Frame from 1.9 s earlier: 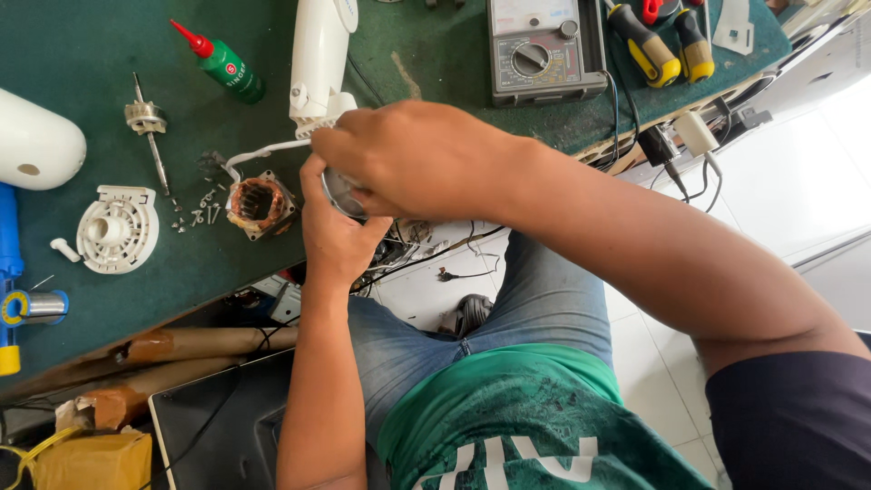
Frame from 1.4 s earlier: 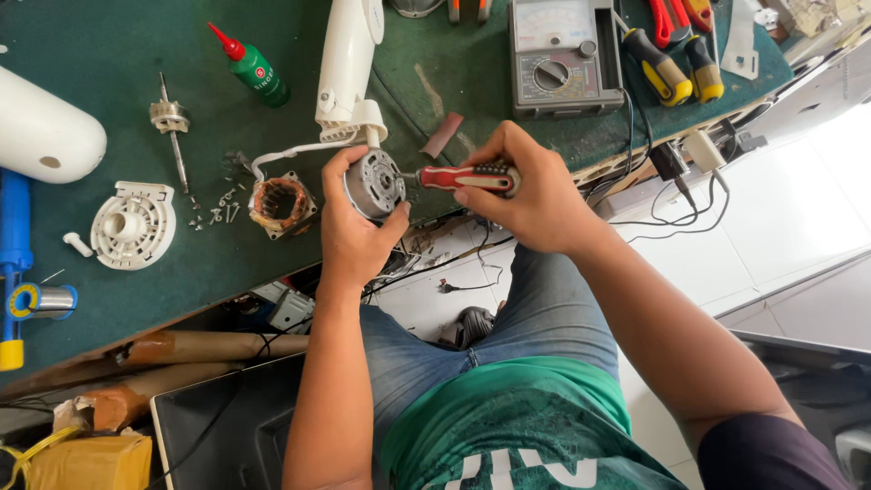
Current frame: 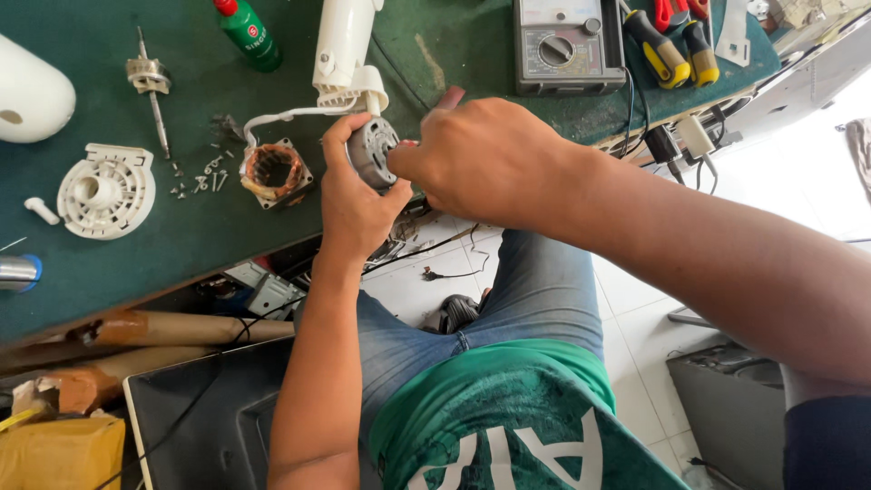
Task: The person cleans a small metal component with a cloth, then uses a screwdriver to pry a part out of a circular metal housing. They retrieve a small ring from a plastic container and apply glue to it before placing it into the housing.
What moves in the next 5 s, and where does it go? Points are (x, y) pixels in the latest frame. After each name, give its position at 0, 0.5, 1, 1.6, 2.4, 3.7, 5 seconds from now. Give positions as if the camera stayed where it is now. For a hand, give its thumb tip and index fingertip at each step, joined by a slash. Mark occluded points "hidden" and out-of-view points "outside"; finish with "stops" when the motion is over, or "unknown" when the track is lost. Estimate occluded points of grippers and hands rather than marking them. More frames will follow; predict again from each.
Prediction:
red and white handled screwdriver: (430, 156) (421, 144) (415, 142) (408, 140) hidden (448, 130) (461, 141)
right hand: (445, 170)/(432, 163) (431, 151)/(428, 144) (420, 141)/(398, 139) (412, 133)/(420, 129) (407, 140)/(412, 127) (465, 136)/(446, 125) (469, 160)/(455, 133)

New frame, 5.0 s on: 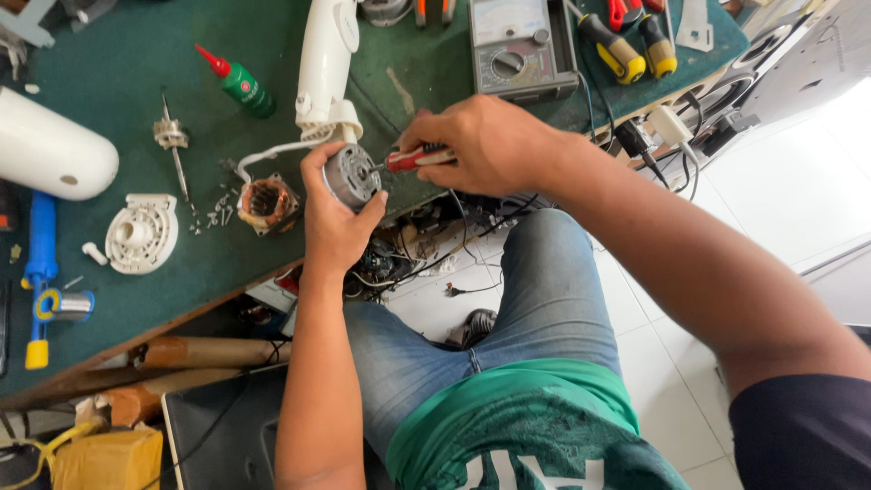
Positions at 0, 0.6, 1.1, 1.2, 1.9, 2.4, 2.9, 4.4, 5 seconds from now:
red and white handled screwdriver: (416, 158) (405, 172) (390, 177) (388, 175) (391, 167) (379, 151) (395, 153) (391, 159) (402, 169)
right hand: (425, 174)/(411, 152) (427, 194)/(421, 166) (413, 203)/(402, 181) (412, 206)/(409, 194) (412, 195)/(414, 188) (413, 172)/(408, 171) (417, 179)/(416, 169) (408, 183)/(409, 160) (428, 188)/(420, 171)

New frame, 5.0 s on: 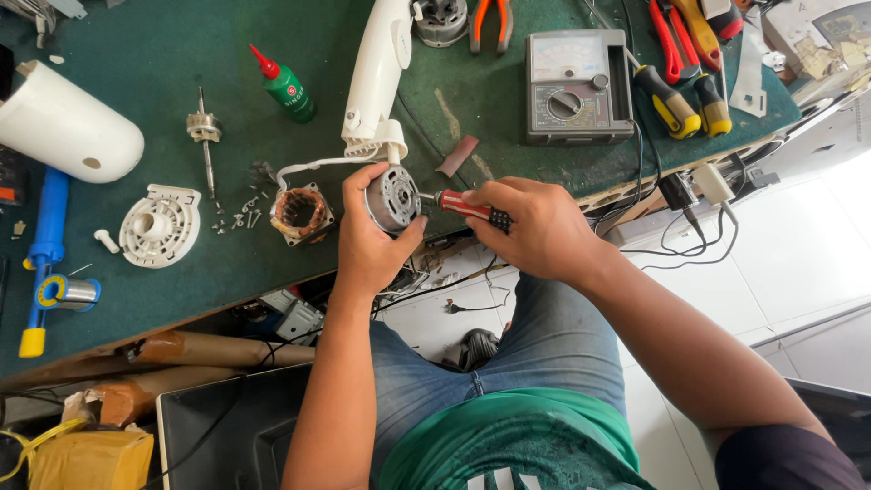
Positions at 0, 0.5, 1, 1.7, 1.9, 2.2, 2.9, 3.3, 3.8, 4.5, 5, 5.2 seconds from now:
round grey metal motor housing: (393, 197) (394, 200) (390, 201) (423, 190) (425, 190) (425, 195) (415, 200) (426, 202) stops
red and white handled screwdriver: (467, 206) (475, 137) (472, 148) stops
crumpled white cloth: hidden hidden hidden (399, 201) (384, 200) (388, 201) (381, 211) (329, 249) (215, 253) stops
small metal bushing: hidden hidden hidden hidden hidden hidden hidden hidden (455, 291) (434, 337) (444, 337) (448, 338)
left hand: (423, 217)/(383, 166) (423, 224)/(382, 159) (403, 237)/(371, 135) (415, 219)/(393, 153) (396, 214)/(380, 160) (385, 213)/(379, 168) (372, 228)/(363, 180) (318, 257)/(310, 218) (225, 240)/(183, 220) (419, 340)/(424, 324) (432, 339)/(438, 329) (436, 340)/(442, 332)
right hand: (472, 220)/(468, 201) (482, 160)/(480, 137) (401, 234)/(395, 168) (431, 225)/(431, 159) (441, 222)/(444, 158) (440, 229)/(447, 174) (422, 217)/(421, 205) (418, 210)/(422, 189) (464, 297)/(456, 287) (449, 335)/(437, 329) (455, 334)/(446, 332) (460, 334)/(451, 334)

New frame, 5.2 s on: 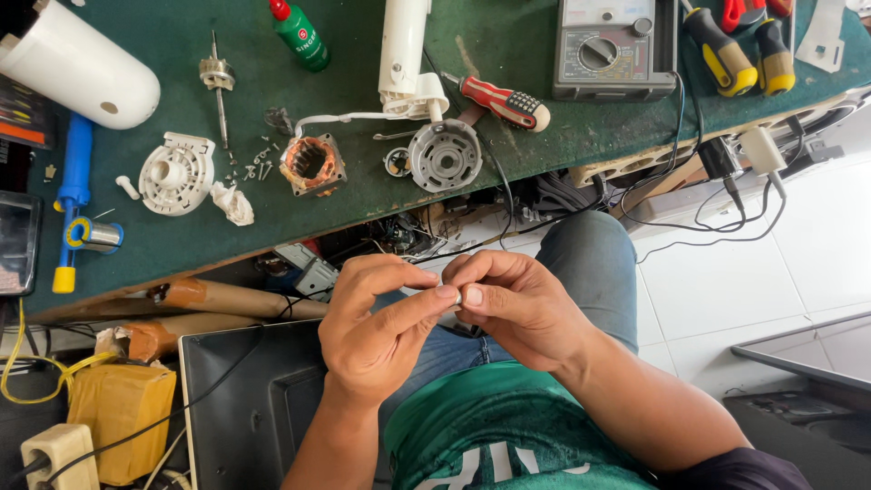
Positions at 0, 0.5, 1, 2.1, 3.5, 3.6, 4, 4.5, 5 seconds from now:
left hand: (441, 298)/(448, 290) (454, 303)/(442, 285) (457, 296)/(434, 285) (443, 278)/(443, 286) (451, 304)/(434, 295) (454, 305)/(433, 297) (465, 307)/(441, 301) (465, 311)/(444, 308) (449, 306)/(437, 289)
right hand: (468, 294)/(459, 294) (470, 297)/(463, 291) (471, 295)/(458, 282) (460, 307)/(452, 281) (459, 309)/(459, 277) (459, 310)/(459, 275) (465, 311)/(458, 274) (464, 319)/(455, 280) (453, 302)/(448, 278)

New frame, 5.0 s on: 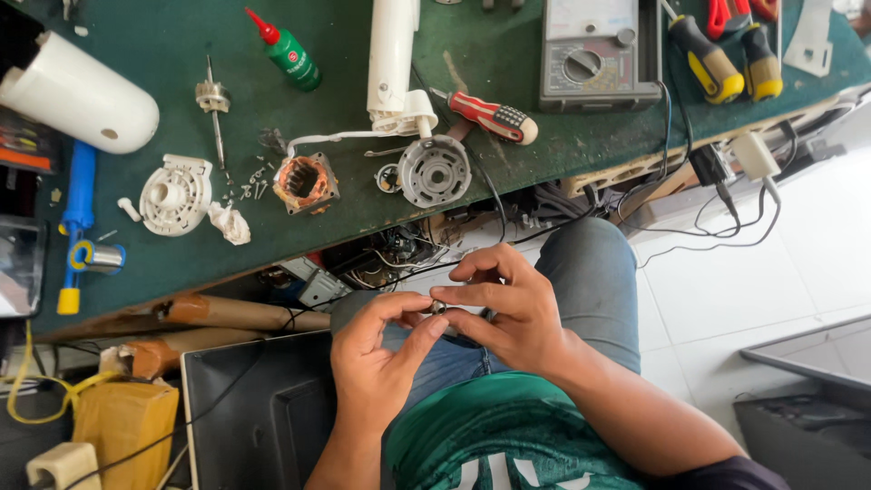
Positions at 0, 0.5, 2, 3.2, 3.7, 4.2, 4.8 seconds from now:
round grey metal motor housing: (434, 171) (434, 171) (434, 171) (417, 174) (416, 174) (438, 163) (438, 163)
crumpled white cloth: (229, 223) (229, 223) (446, 285) hidden hidden (442, 155) (324, 245)
small metal bushing: (437, 306) hidden (273, 225) stops
left hand: (439, 320)/(428, 302) (260, 240)/(256, 233) (445, 280)/(439, 264) (423, 202)/(407, 195) (420, 198)/(407, 198) (398, 221)/(385, 196) (308, 278)/(302, 258)
right hand: (445, 315)/(438, 291) (516, 194)/(523, 167) (438, 303)/(434, 273) (453, 172)/(456, 168) (447, 166)/(451, 166) (449, 147)/(474, 142) (496, 337)/(486, 310)

